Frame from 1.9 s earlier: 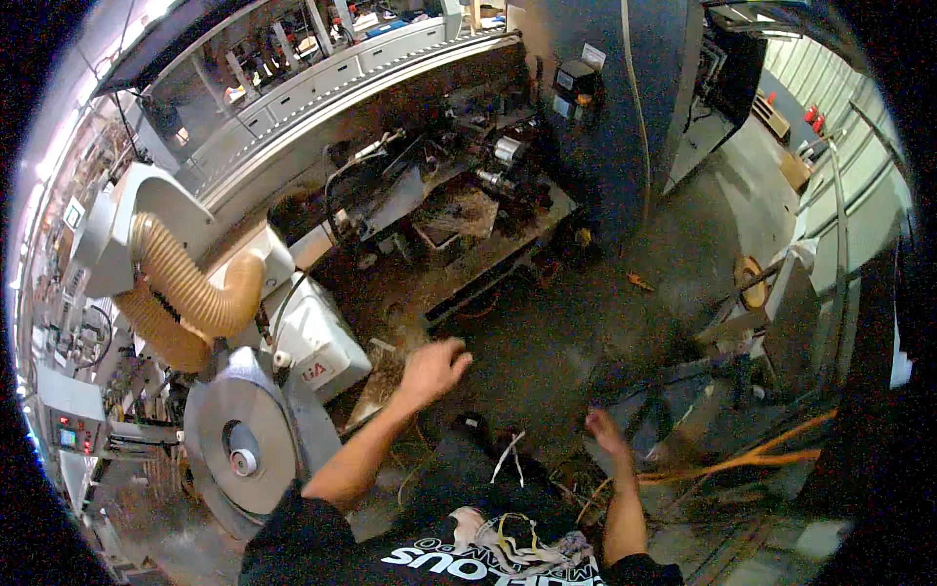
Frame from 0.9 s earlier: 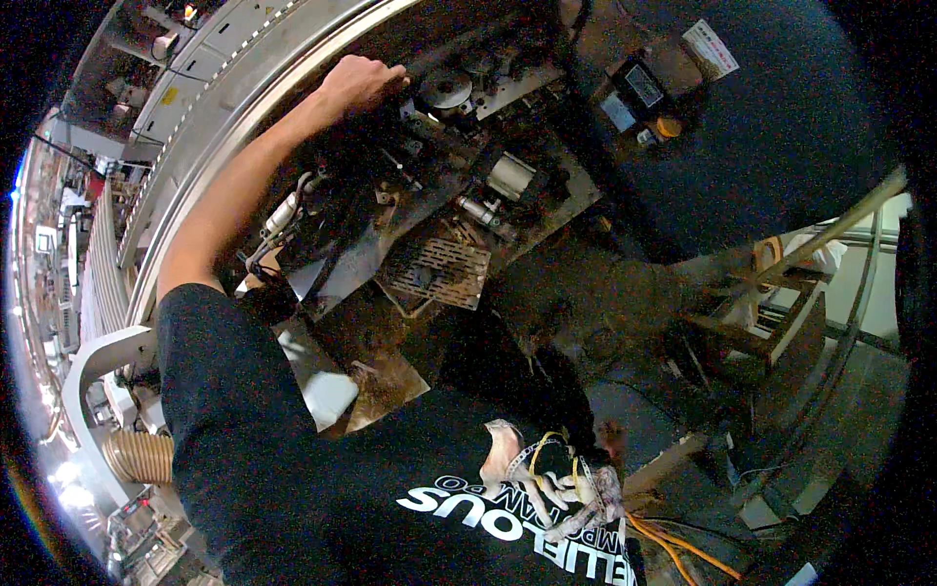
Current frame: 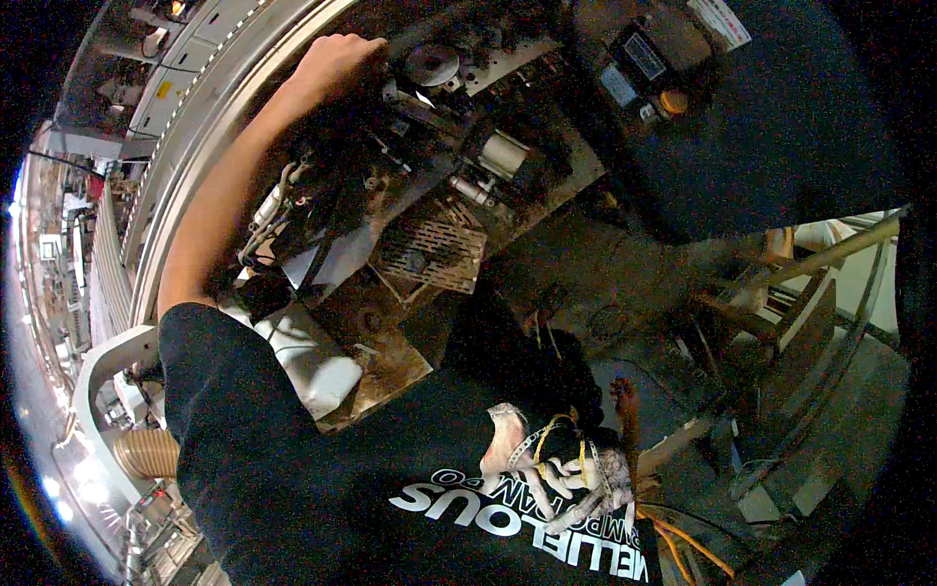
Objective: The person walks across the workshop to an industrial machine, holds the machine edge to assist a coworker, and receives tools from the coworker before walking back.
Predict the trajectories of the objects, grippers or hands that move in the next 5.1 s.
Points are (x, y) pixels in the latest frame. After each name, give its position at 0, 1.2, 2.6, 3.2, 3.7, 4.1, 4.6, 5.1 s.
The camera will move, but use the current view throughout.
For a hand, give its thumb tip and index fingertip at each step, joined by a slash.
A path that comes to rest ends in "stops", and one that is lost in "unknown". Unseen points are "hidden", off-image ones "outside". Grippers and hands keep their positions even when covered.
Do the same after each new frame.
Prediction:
small metal screw: hidden hidden hidden hidden hidden (410, 423) (367, 466) hidden
left hand: (360, 59)/(378, 41) (329, 59)/(358, 43) (359, 60)/(329, 62) (343, 52)/(334, 52) (472, 327)/(462, 332) (409, 429)/(406, 426) (369, 466)/(361, 469) (373, 552)/(390, 549)
right hand: (617, 382)/(614, 383) (604, 397)/(605, 391) (608, 385)/(606, 378) (612, 383)/(613, 376) (633, 308)/(634, 300) (593, 229)/(588, 217) (393, 379)/(382, 374) (181, 442)/(182, 433)

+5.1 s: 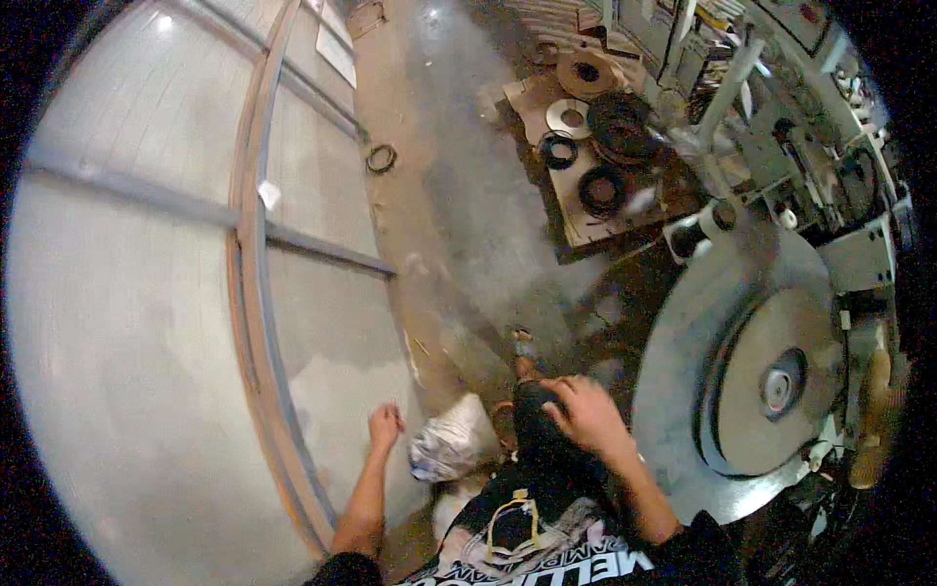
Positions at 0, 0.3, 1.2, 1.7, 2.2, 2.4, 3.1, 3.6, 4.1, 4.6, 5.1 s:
left hand: (391, 402)/(399, 416) (421, 438)/(414, 438) (380, 21)/(379, 31) outside outside outside outside outside outside outside outside
right hand: (548, 408)/(549, 385) (567, 242)/(567, 214) (529, 7)/(541, 16) outside outside outside outside outside outside outside outside

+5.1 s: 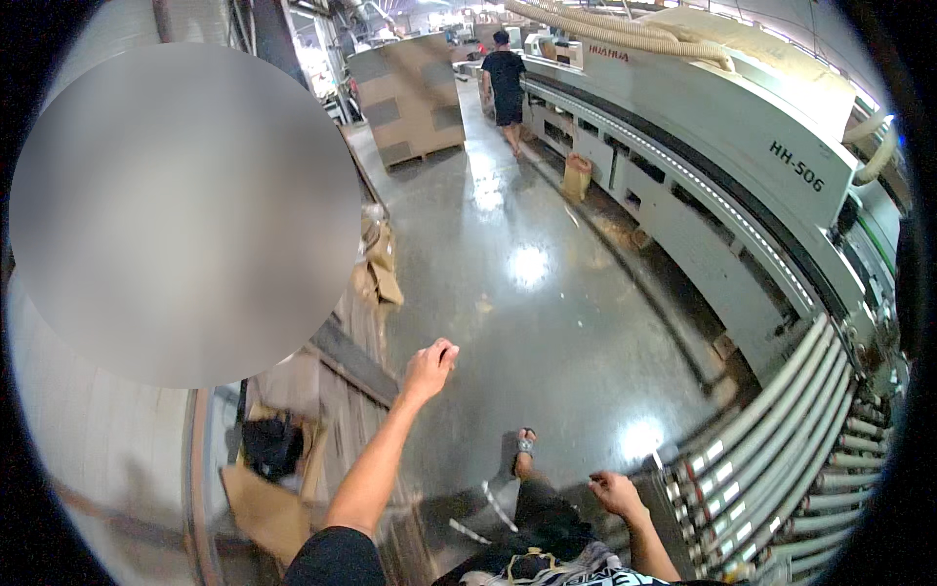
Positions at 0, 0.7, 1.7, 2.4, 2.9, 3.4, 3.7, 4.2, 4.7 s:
small metal screw: (452, 350) hidden (492, 123) (583, 68) (593, 78) stops
left hand: (454, 353)/(450, 360) (416, 344)/(414, 352) (493, 122)/(490, 123) (506, 93)/(507, 93) (511, 84)/(511, 85) (540, 60)/(542, 60) stops
right hand: (588, 485)/(593, 477) (501, 230)/(502, 231) (495, 124)/(495, 124) (581, 67)/(586, 69) (591, 76)/(595, 79) (590, 78)/(593, 80) stops

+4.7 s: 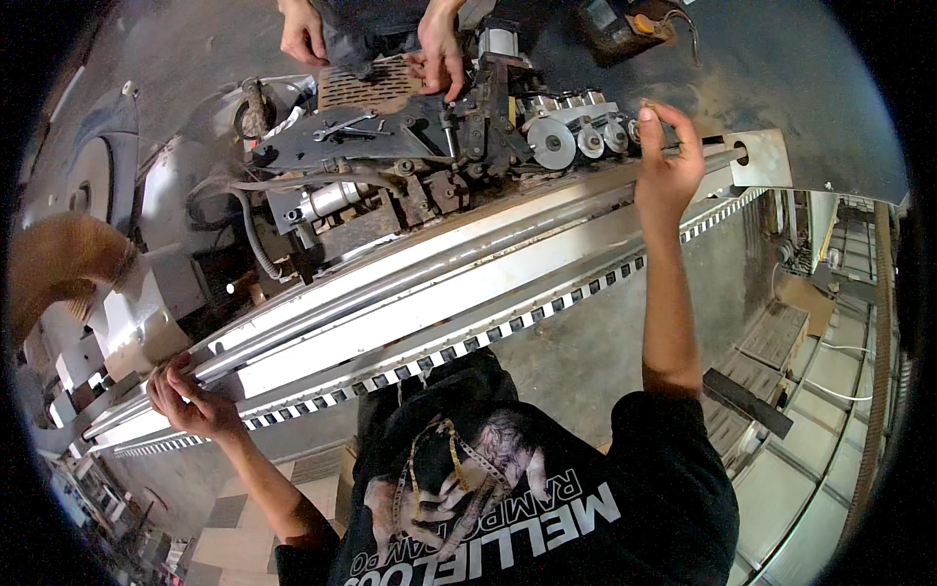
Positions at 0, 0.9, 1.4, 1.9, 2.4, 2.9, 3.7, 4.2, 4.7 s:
small metal screw: (646, 104) (686, 143) (676, 156) (673, 163) (672, 167) (674, 169) stops
left hand: (170, 373)/(181, 358) (172, 375)/(186, 362) (171, 379)/(183, 362) (165, 386)/(182, 373) (161, 392)/(181, 380) stops
right hand: (644, 113)/(648, 110) (691, 152)/(689, 139) (680, 163)/(676, 150) (675, 167)/(674, 156) (674, 169)/(673, 160) (676, 172)/(673, 161) (684, 176)/(677, 164) unknown

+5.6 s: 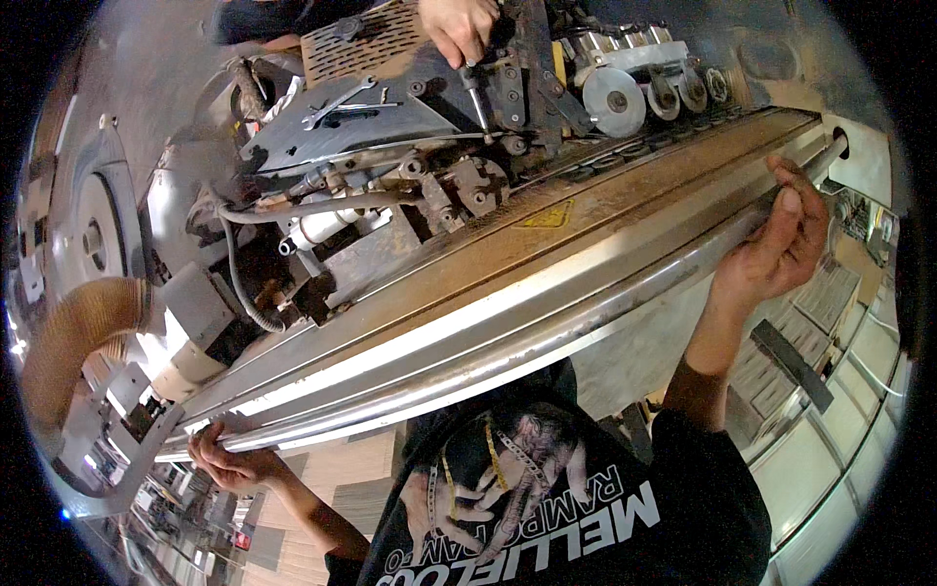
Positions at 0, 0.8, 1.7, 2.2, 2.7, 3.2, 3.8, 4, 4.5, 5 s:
small metal screw: (788, 185) (786, 155) (770, 152) (767, 150) (763, 136) (734, 157) (756, 159) (755, 167) (752, 174) (743, 169)
left hand: (201, 457)/(217, 427) (210, 446)/(218, 415) (210, 439)/(218, 414) (215, 427)/(222, 404) (209, 421)/(212, 404) (738, 223)/(703, 114) (647, 94)/(617, 73) (545, 105)/(534, 90) (543, 109)/(557, 95) (570, 124)/(571, 112)
right hand: (794, 192)/(786, 169) (786, 168)/(775, 157) (767, 160)/(773, 154) (766, 161)/(771, 154) (761, 148)/(757, 136) (725, 162)/(756, 168) (740, 172)/(773, 173) (741, 176)/(774, 181) (737, 179)/(771, 184) (732, 174)/(761, 184)

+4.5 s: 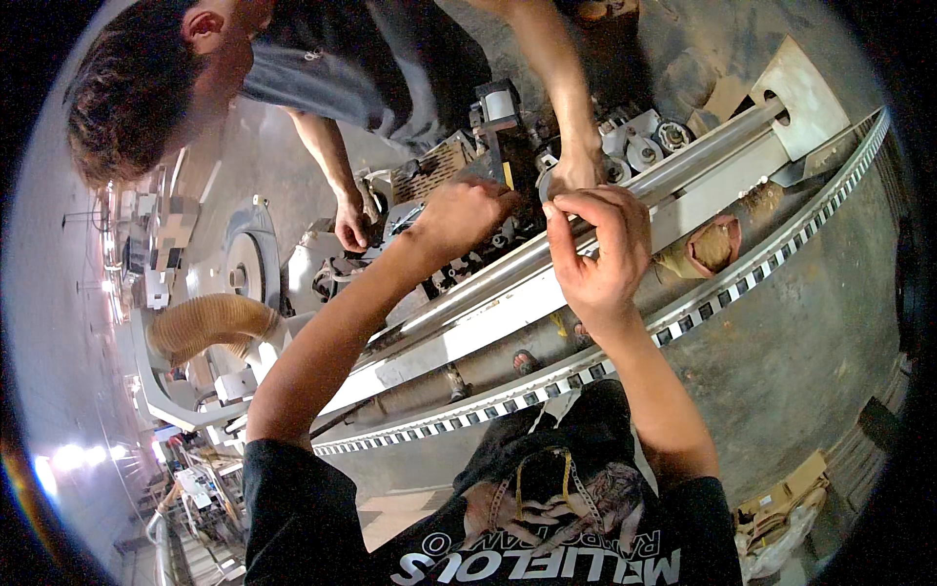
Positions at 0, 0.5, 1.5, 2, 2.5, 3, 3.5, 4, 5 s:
small metal screw: (550, 201) (556, 201) (560, 202) (558, 201) (553, 202) (553, 202) (557, 201) (594, 184) hidden
left hand: (494, 210)/(512, 197) (507, 216)/(516, 207) (511, 207)/(512, 194) (504, 218)/(510, 196) (512, 205)/(520, 182) (507, 213)/(519, 198) (425, 253)/(414, 216) (402, 444)/(400, 442) (383, 413)/(385, 417)
right hand: (552, 210)/(566, 199) (559, 208)/(571, 203) (561, 208)/(573, 200) (562, 208)/(571, 200) (557, 206)/(567, 204) (560, 206)/(570, 202) (561, 206)/(571, 202) (588, 196)/(606, 182) (715, 188)/(743, 187)

